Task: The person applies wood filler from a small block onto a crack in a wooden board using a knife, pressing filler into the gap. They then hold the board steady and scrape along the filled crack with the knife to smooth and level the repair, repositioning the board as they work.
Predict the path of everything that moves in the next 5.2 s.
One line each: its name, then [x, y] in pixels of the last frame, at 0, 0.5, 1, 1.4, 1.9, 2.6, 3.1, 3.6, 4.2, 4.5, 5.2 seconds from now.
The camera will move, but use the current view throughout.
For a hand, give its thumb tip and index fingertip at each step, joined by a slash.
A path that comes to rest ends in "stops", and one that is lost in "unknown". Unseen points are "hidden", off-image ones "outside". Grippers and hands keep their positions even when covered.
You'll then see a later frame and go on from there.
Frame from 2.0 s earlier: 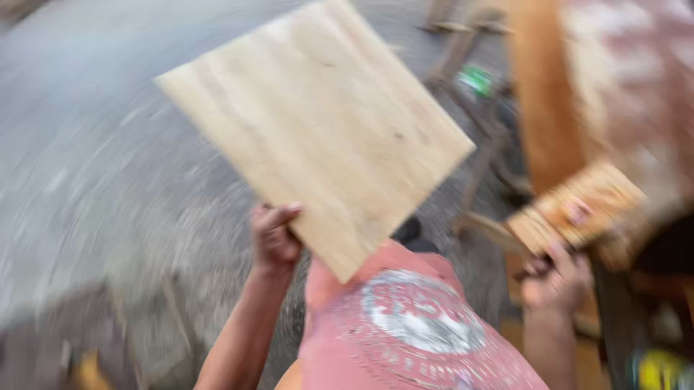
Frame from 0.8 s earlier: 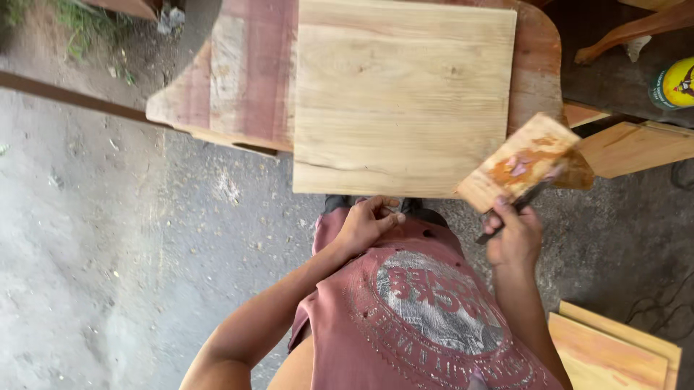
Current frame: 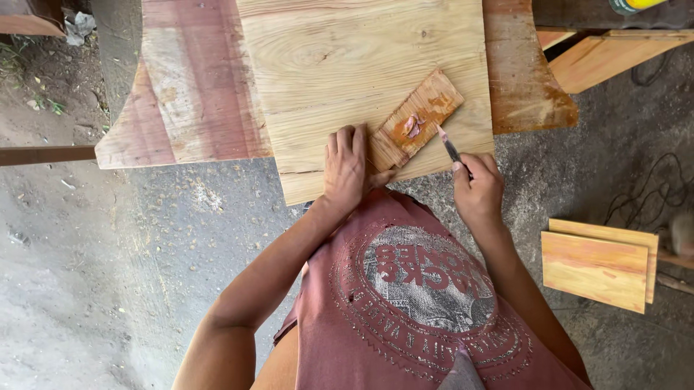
metal knife: [453, 153] [432, 158] [437, 137] [425, 158] [427, 157] [452, 150] [437, 151] [430, 156] [437, 148] [438, 143] [426, 157]
left hand: [391, 175]/[361, 124] [391, 168]/[369, 131] [392, 168]/[371, 130] [393, 168]/[373, 130] [391, 176]/[371, 137] [394, 172]/[374, 133] [395, 173]/[373, 135] [394, 174]/[373, 133] [397, 174]/[377, 134] stops
right hand: [455, 162]/[457, 153] [438, 161]/[429, 143] [443, 156]/[437, 140] [434, 165]/[426, 147] [436, 168]/[428, 143] [445, 156]/[442, 142] [437, 167]/[426, 152] [434, 158]/[429, 141] [444, 154]/[446, 132] [438, 149]/[439, 124] [437, 170]/[430, 149]

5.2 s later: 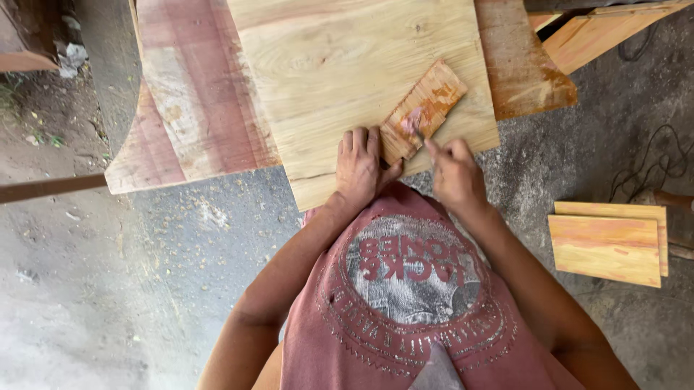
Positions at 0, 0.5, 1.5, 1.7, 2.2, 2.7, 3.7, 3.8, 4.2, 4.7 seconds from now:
metal knife: [426, 143] [434, 131] [431, 128] [431, 146] [437, 133] [439, 131] [441, 131] [439, 147] [442, 142] [446, 133]
right hand: [438, 155]/[429, 135] [442, 148]/[436, 131] [437, 134]/[435, 110] [431, 148]/[424, 129] [445, 147]/[440, 123] [444, 151]/[432, 132] [450, 137]/[447, 118] stops

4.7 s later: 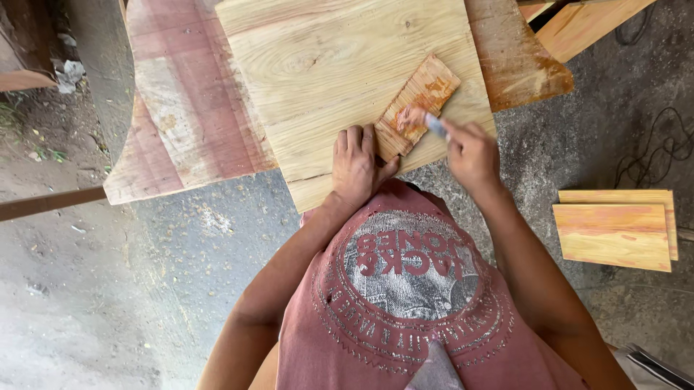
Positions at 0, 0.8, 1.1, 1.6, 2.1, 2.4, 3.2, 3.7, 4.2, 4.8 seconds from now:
metal knife: [437, 127] [430, 117] [443, 125] [427, 146] [425, 150] [447, 141] [422, 153] [431, 136] [441, 143] [440, 138]
right hand: [441, 134]/[436, 114] [434, 122]/[430, 101] [444, 137]/[437, 117] [435, 156]/[428, 136] [428, 163]/[418, 144] [440, 152]/[431, 133] [427, 160]/[422, 141] [437, 149]/[433, 130] [445, 151]/[438, 135] [448, 147]/[441, 132]

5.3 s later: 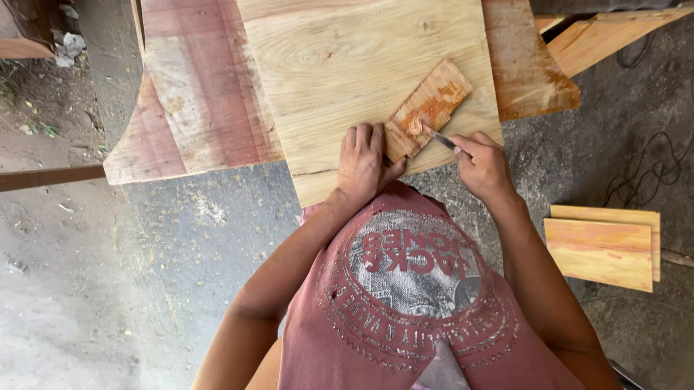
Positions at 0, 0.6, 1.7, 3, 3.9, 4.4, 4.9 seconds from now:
metal knife: [444, 141] [448, 123] [471, 116] [476, 134] [472, 135] [450, 129] [463, 128]
left hand: [404, 162]/[380, 123] [409, 167]/[382, 123] [402, 154]/[379, 129] [405, 157]/[384, 127] [397, 159]/[383, 116] [398, 156]/[382, 113] [404, 152]/[387, 109]
right hand: [452, 144]/[446, 128] [457, 136]/[457, 110] [460, 124]/[468, 96] [492, 151]/[483, 128] [475, 138]/[479, 118] [453, 136]/[448, 118] [476, 147]/[470, 127]

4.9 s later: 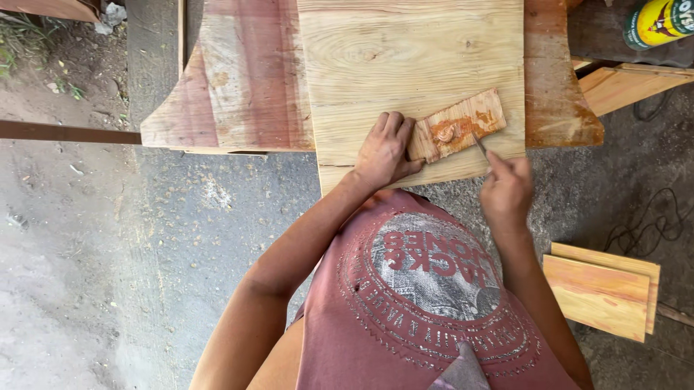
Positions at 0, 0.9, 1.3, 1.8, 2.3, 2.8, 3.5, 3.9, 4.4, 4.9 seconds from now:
small wood block with filler: [457, 126] [454, 128] [454, 115] [462, 123] [528, 138] [519, 139] [518, 121] [453, 105] [230, 81] [230, 99]
metal knife: [483, 149] [502, 179] [519, 157] [522, 152] [532, 124] [522, 138] [513, 147] [516, 115] [464, 85] [512, 169]
left hand: [420, 164]/[411, 119] [408, 165]/[399, 120] [399, 155]/[386, 111] [417, 171]/[395, 144] [476, 179]/[448, 160] [461, 179]/[438, 160] [466, 157]/[445, 150] [420, 148]/[393, 141] [255, 104]/[222, 112] [267, 128]/[203, 125]
right hand: [493, 170]/[491, 150] [502, 185]/[506, 169] [522, 171]/[527, 156] [526, 161]/[527, 151] [529, 141]/[541, 124] [516, 158]/[529, 141] [517, 160]/[520, 147] [524, 126]/[520, 118] [474, 100]/[467, 76] [514, 177]/[511, 161]

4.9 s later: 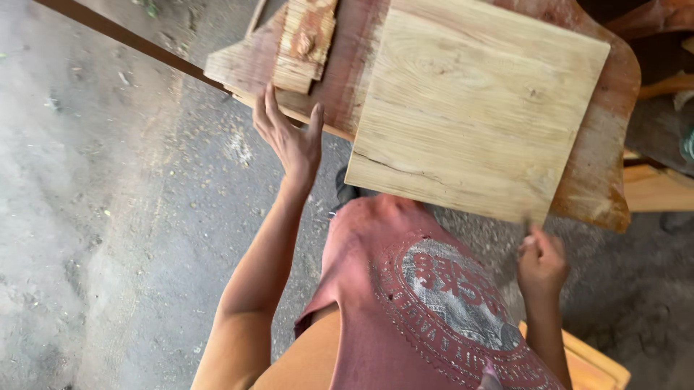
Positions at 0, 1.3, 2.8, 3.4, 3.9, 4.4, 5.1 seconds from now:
large pale wooden board: [475, 112] [467, 120] [536, 142] [536, 150] stops
metal knife: [528, 227] [548, 211] [564, 228] [548, 227] [539, 224] [531, 227] [533, 238]
left hand: [321, 105]/[267, 81] [431, 164]/[389, 124] [454, 185]/[422, 105] [443, 175]/[423, 147] [449, 179]/[428, 156] [447, 178]/[428, 160] [449, 171]/[430, 160]
right hand: [527, 236]/[530, 220] [548, 214]/[561, 192] [565, 233]/[565, 215] [518, 219]/[517, 209] [507, 215]/[504, 207] [503, 215]/[499, 210] [505, 223]/[501, 218]

